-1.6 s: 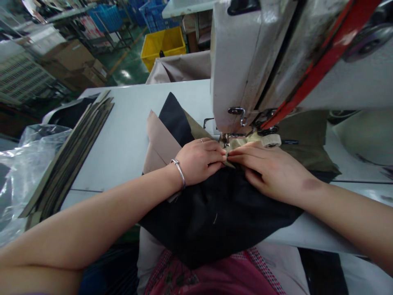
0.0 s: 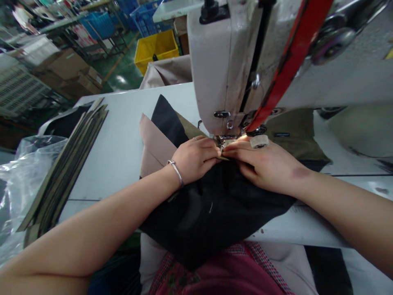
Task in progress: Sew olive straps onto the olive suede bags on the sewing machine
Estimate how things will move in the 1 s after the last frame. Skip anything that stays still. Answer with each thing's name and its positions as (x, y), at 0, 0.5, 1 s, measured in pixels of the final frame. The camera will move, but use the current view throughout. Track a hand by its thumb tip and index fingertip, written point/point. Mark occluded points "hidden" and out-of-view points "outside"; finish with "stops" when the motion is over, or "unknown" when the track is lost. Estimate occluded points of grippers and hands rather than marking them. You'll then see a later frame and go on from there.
olive suede bag with black lining: (213, 188) (213, 187) (209, 180)
left hand: (221, 159)/(223, 158) (211, 155)/(212, 154) (202, 140)/(210, 139)
right hand: (239, 163)/(225, 158) (227, 155)/(228, 154) (224, 155)/(222, 155)

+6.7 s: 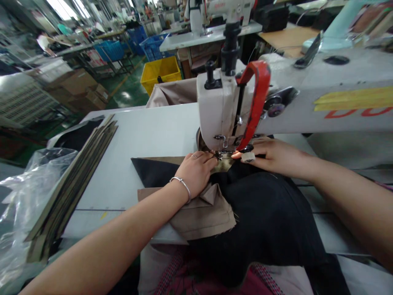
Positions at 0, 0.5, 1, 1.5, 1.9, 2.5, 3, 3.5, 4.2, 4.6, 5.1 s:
olive suede bag with black lining: (246, 201) (236, 182) (241, 179) (233, 176) (234, 174) (227, 167) (223, 183) (230, 188) (239, 198) (239, 198) (236, 186)
left hand: (212, 168)/(218, 162) (194, 155)/(198, 155) (206, 184)/(214, 180) (211, 190)/(221, 179) (214, 189)/(221, 177) (170, 136)/(163, 134) (166, 243)/(149, 181) (206, 246)/(219, 229) (215, 207)/(214, 204) (215, 203)/(216, 203) (227, 247)/(237, 228)
right hand: (247, 160)/(238, 160) (251, 235)/(248, 216) (248, 190)/(239, 177) (233, 197)/(225, 174) (232, 194)/(224, 174) (229, 185)/(222, 167) (229, 195)/(220, 181) (238, 232)/(236, 213) (271, 259)/(238, 235) (273, 263)/(237, 238) (279, 268)/(236, 241)

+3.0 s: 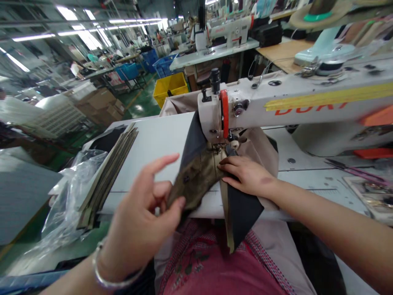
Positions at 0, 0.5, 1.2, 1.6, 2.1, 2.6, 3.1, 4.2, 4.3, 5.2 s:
olive suede bag with black lining: (218, 164) (225, 172) (231, 177) (232, 178) (230, 171) (229, 166) (228, 158) (233, 161) (233, 161) (232, 158)
left hand: (181, 188)/(172, 153) (207, 210)/(217, 200) (213, 182)/(213, 184) (213, 180)/(215, 183) (222, 212)/(231, 201) (221, 199)/(227, 191) (219, 180)/(223, 179) (216, 178)/(224, 168) (212, 184)/(222, 169) (217, 182)/(217, 185)
right hand: (226, 179)/(219, 169) (232, 204)/(231, 193) (256, 223)/(231, 206) (258, 226)/(230, 208) (262, 228)/(230, 210) (256, 214)/(227, 198) (248, 199)/(225, 185) (242, 216)/(234, 188) (239, 217)/(230, 189) (237, 206)/(229, 198)

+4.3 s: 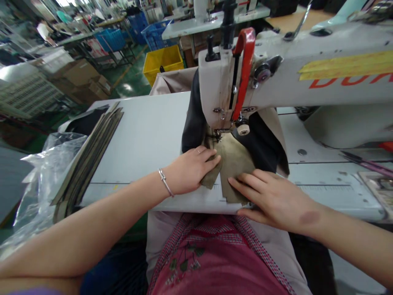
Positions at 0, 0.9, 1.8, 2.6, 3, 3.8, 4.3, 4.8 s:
olive suede bag with black lining: (236, 149) (235, 146) (232, 143) (227, 137) (226, 138) (225, 139) (224, 137) (204, 124)
left hand: (210, 175)/(223, 159) (217, 175)/(216, 177) (223, 185)/(228, 174) (222, 156)/(224, 149) (217, 155)/(219, 153) (220, 164)/(221, 163) (216, 153)/(219, 154) (214, 148)/(219, 146)
right hand: (240, 212)/(231, 181) (239, 201)/(230, 192) (235, 191)/(238, 195) (229, 161)/(230, 163) (232, 158)/(230, 159) (231, 166)/(225, 161) (228, 160)/(222, 153) (228, 152)/(222, 145)

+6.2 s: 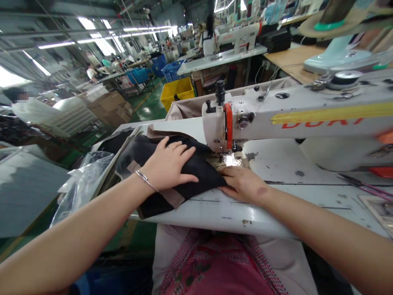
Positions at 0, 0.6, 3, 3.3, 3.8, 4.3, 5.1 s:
olive suede bag with black lining: (172, 174) (170, 180) hidden (162, 199) (162, 199) (175, 185) (177, 180)
short olive strap: hidden hidden (343, 165) (245, 212) (210, 168) (215, 161) (206, 164)
left hand: (198, 178)/(194, 152) (191, 203)/(199, 189) unknown
right hand: (222, 187)/(217, 183) (219, 219)/(203, 202) outside/(383, 192) (243, 218)/(247, 219) (235, 202)/(233, 203) (234, 169)/(229, 165) (234, 170)/(227, 167)

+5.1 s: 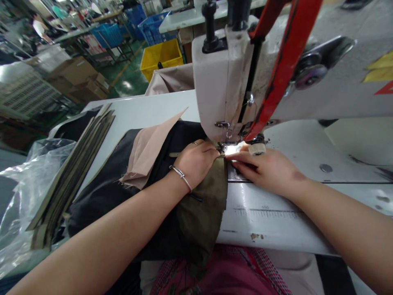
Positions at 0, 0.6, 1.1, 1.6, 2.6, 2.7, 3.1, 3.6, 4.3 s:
olive suede bag with black lining: (157, 184) (158, 182) (157, 184) (154, 183) (149, 205) (152, 204) (136, 239) (129, 246) (91, 3)
short olive strap: (200, 156) (199, 155) (198, 154) (198, 151) (191, 154) (191, 154) (184, 164) (184, 163) hidden
left hand: (218, 156)/(219, 157) (219, 156)/(220, 158) (215, 156)/(221, 159) (215, 151)/(222, 156) (146, 217)/(143, 200) (144, 220)/(140, 202) (93, 235)/(99, 236) (140, 263)/(133, 227) (119, 69)/(122, 48)
right hand: (237, 164)/(228, 159) (238, 165)/(227, 159) (237, 165)/(226, 157) (237, 164)/(228, 156) (224, 188)/(217, 183) (209, 203)/(205, 200) (165, 236)/(160, 207) (177, 263)/(160, 236) (227, 178)/(216, 177)

